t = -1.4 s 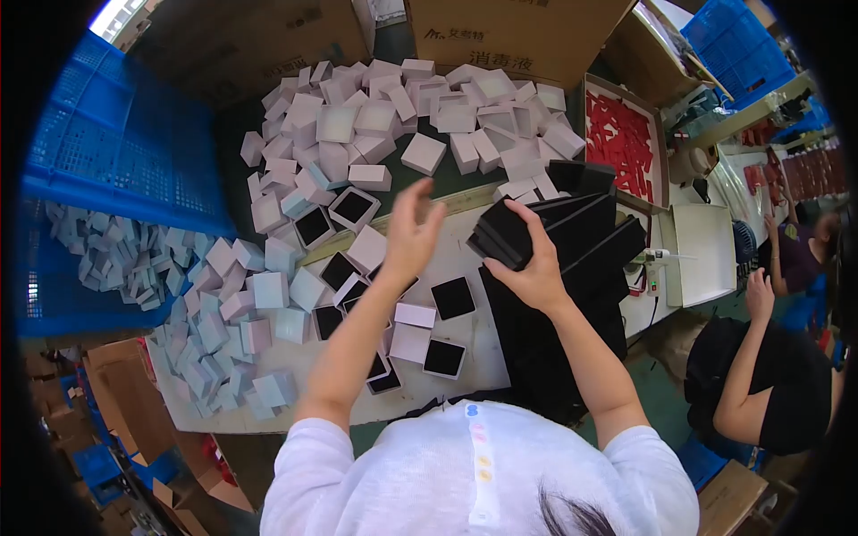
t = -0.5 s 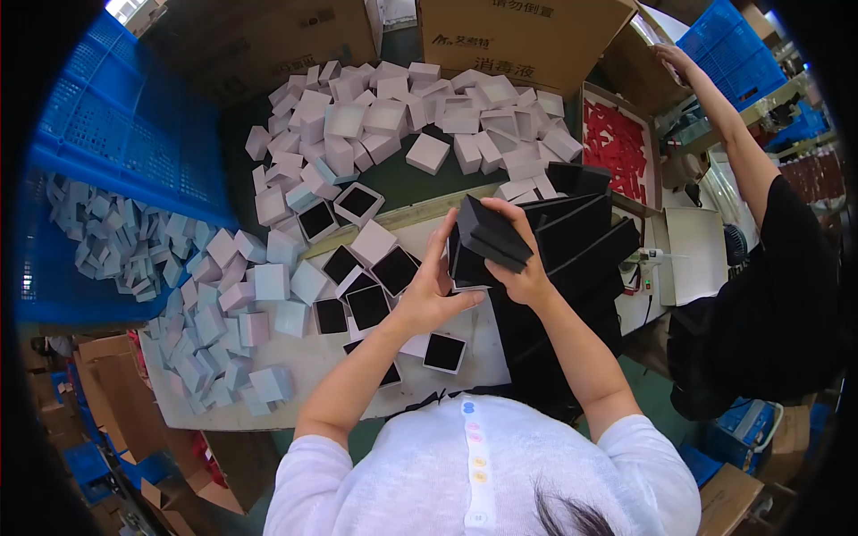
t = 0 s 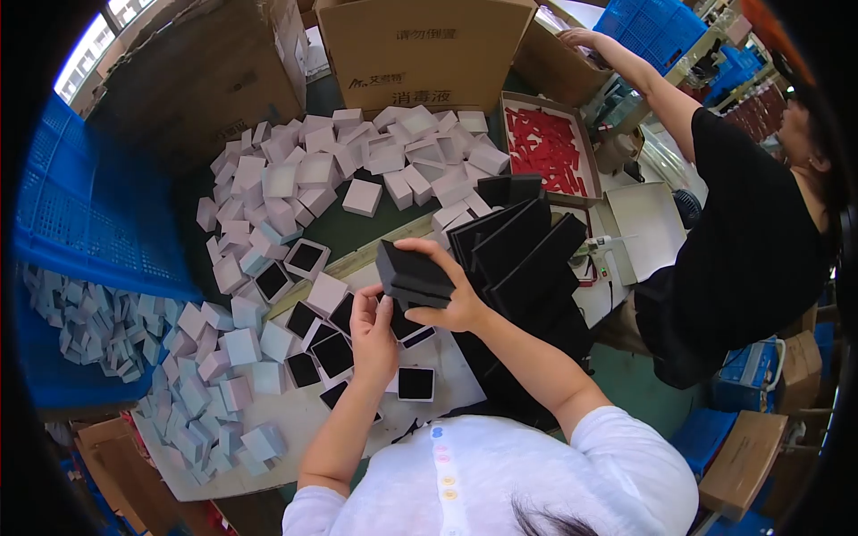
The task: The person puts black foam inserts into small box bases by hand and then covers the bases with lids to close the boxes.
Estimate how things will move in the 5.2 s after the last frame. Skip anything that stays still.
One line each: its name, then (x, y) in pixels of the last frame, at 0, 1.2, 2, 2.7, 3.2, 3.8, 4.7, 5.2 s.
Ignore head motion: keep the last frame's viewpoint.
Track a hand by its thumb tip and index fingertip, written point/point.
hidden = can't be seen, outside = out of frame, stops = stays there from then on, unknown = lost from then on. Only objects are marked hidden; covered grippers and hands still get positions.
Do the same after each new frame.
stack of black foam inserts: (414, 273) (406, 264) (443, 369) (482, 302) (478, 298) (589, 354) (564, 225) (492, 251)
pale pink box base: (362, 197) (383, 291) (379, 324) (379, 324) hidden hidden hidden hidden
pale pink box base: hidden hidden hidden (413, 255) (452, 316) (421, 283) stops
left hand: (392, 297)/(388, 279) (416, 306)/(402, 241) (396, 245)/(375, 208) (406, 288)/(395, 232) (461, 320)/(445, 265) (416, 212)/(412, 174) (403, 213)/(419, 176) (389, 225)/(377, 198)
right hand: (409, 318)/(404, 244) (408, 295)/(404, 241) (457, 380)/(439, 350) (475, 328)/(473, 283) (475, 320)/(467, 272) (595, 300)/(615, 217) (518, 334)/(562, 187) (481, 274)/(489, 222)

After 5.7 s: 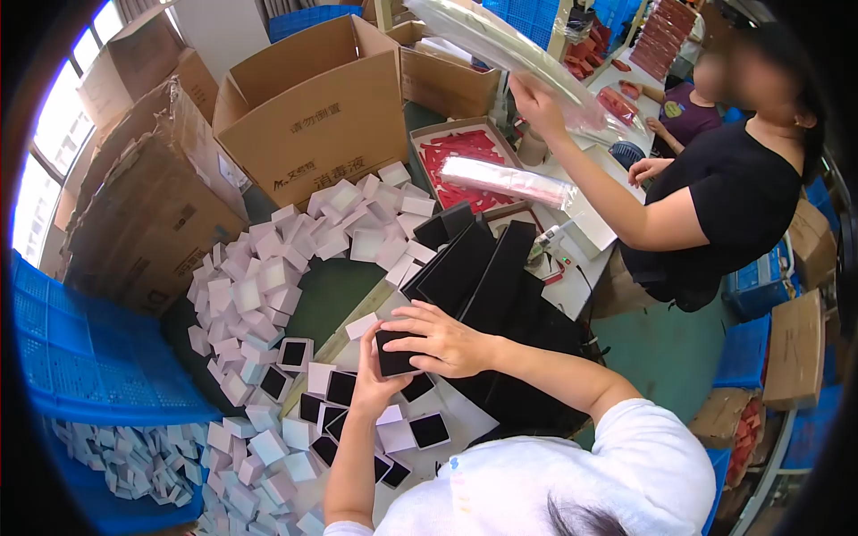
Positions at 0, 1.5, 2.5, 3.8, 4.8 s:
pale pink box base: hidden (431, 257) (372, 301) (414, 356) (370, 355)
stack of black foam inserts: hidden hidden (433, 311) (450, 345) hidden
left hand: (416, 380)/(386, 321) (448, 286)/(423, 262) (434, 315)/(418, 300) (447, 388)/(408, 314) unknown
right hand: (417, 370)/(392, 348) (433, 323)/(448, 248) (443, 338)/(444, 283) (441, 370)/(423, 324) unknown

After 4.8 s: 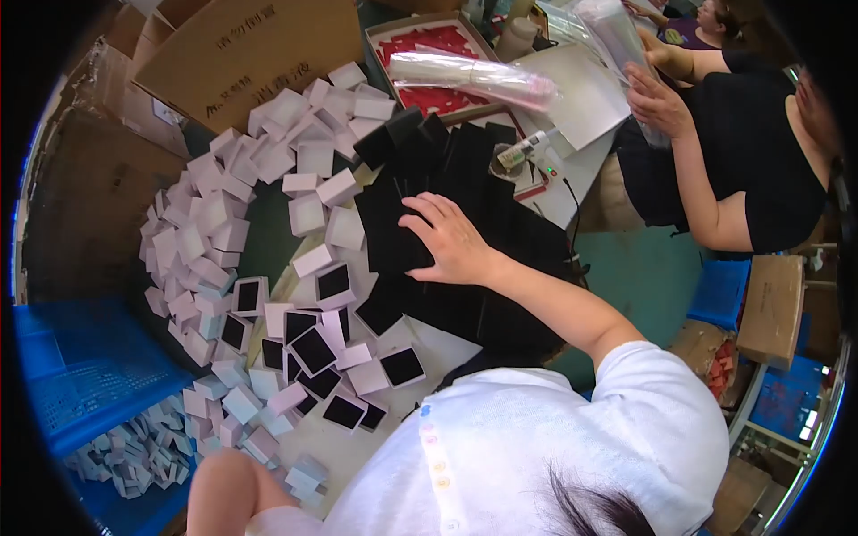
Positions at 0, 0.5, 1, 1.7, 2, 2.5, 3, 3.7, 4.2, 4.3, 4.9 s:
pale pink box base: (307, 214) (307, 214) (307, 214) (307, 214) (279, 246) (365, 328) (370, 370) (286, 348) (296, 352) (292, 352) hidden
stack of black foam inserts: hidden hidden hidden (394, 239) (406, 211) (423, 311) (391, 286) (338, 315) (373, 269) (394, 242) (329, 276)
pale pink box base: (346, 228) (346, 228) (346, 228) (346, 228) (346, 228) (346, 228) (346, 228) (346, 228) (346, 228) (346, 228) (328, 225)

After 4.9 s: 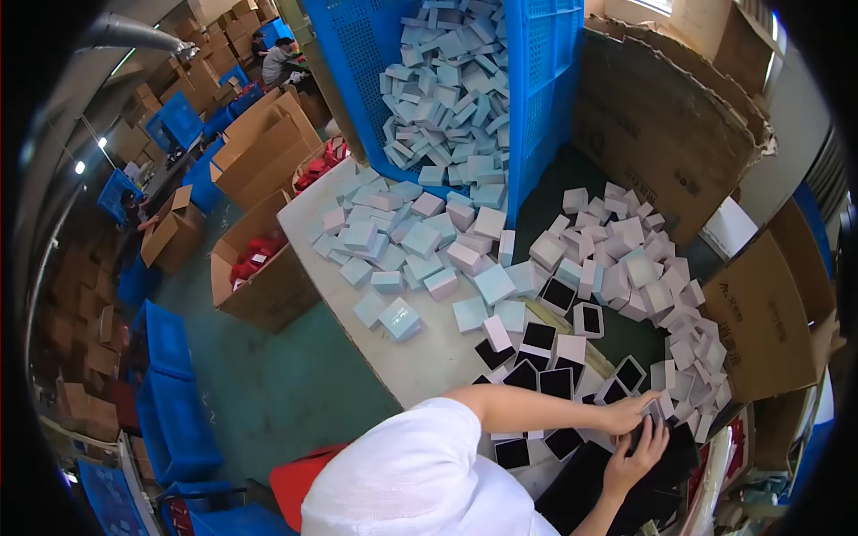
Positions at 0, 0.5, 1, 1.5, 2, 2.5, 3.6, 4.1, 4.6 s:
pale pink box base: (653, 410) (610, 430) (589, 407) stops
pale pink box base: (661, 405) (661, 405) (661, 405) (665, 403) (634, 399) (606, 473) (627, 455) (574, 411) (567, 406)
black foam insert: hidden hidden hidden hidden (660, 450) (665, 461) (629, 455) (573, 411) (567, 405)
left hand: (644, 410)/(658, 394) (616, 436)/(627, 413) (631, 370)/(633, 351) (660, 407)/(670, 387) (630, 416)/(632, 400) (599, 486)/(626, 464) (639, 441)/(647, 438) (599, 404)/(612, 389) (597, 281)/(593, 256)
right hand: (638, 437)/(659, 420) (623, 455)/(654, 436) (625, 466)/(647, 456) (658, 473)/(646, 476) (651, 458)/(682, 454) (665, 461)/(666, 463) (663, 456)/(664, 438) (616, 448)/(641, 431) (598, 444)/(616, 433)

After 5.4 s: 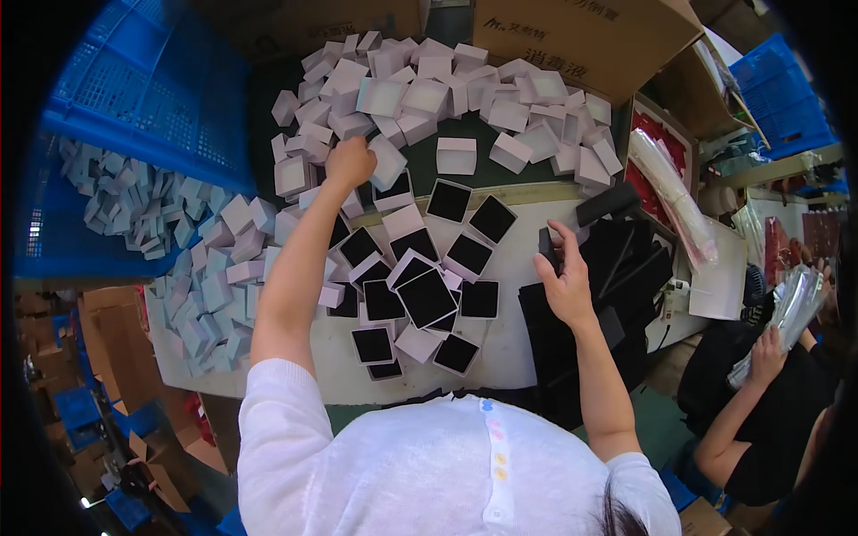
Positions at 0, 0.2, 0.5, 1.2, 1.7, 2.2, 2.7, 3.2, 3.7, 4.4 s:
black foam insert: (551, 249) (552, 243) (563, 255) (384, 306) (381, 346) stops
pale pink box base: (456, 155) (456, 155) (454, 143) (364, 320) (381, 346) stops
light blue box lid: (386, 162) (395, 169) (349, 173) stops
light blue box lid: hidden hidden hidden hidden hidden (307, 265) (341, 375) (287, 340) stops
pale pink box base with black insert: hidden hidden hidden (394, 365) (394, 365) (394, 365) (394, 365) (394, 365) (381, 364) (351, 376)
left hand: (369, 155)/(363, 145) (392, 153)/(384, 133) (462, 154)/(466, 139) (384, 344)/(344, 298) (354, 377)/(328, 359) (351, 383)/(331, 374) (351, 377)/(303, 377) (334, 364)/(292, 367) (392, 362)/(361, 343) (354, 377)/(314, 370)
right hand: (531, 262)/(551, 225) (536, 254)/(559, 219) (541, 266)/(556, 229) (361, 340)/(345, 320) (363, 165)/(328, 158) (304, 300)/(264, 280) (340, 380)/(317, 395) (303, 272)/(279, 272) (366, 125)/(365, 112) (307, 362)/(305, 347)

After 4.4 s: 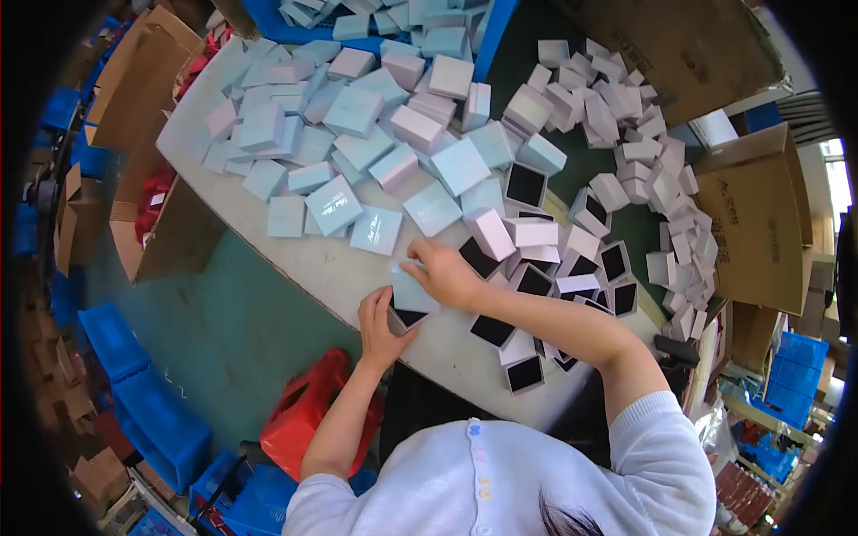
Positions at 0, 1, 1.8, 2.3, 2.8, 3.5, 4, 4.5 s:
black foam insert: (492, 328) (492, 328) (358, 284) hidden hidden hidden hidden hidden
pale pink box base: (492, 328) (492, 328) (357, 284) (356, 292) hidden hidden hidden hidden
light blue box lid: (414, 288) (370, 276) hidden hidden hidden hidden hidden hidden
light blue box lid: hidden hidden (349, 271) (352, 277) (354, 273) (359, 266) (364, 249) (364, 249)
pale pink box base with black insert: (477, 257) (477, 257) (477, 257) (477, 257) (477, 257) (477, 257) (477, 257) (384, 270)
light blue box lid: hidden hidden hidden hidden hidden hidden (442, 71) (419, 230)
left hand: (417, 322)/(393, 287) (476, 357)/(460, 316) (380, 298)/(331, 260) (384, 297)/(335, 254) (384, 296)/(344, 254) (394, 288)/(351, 242) (490, 290)/(471, 244) (391, 291)/(351, 254)
right hand: (406, 277)/(413, 259) (433, 57)/(446, 38) (393, 282)/(348, 258) (382, 301)/(343, 286) (384, 297)/(345, 288) (385, 274)/(357, 256) (444, 82)/(440, 52) (423, 240)/(392, 196)

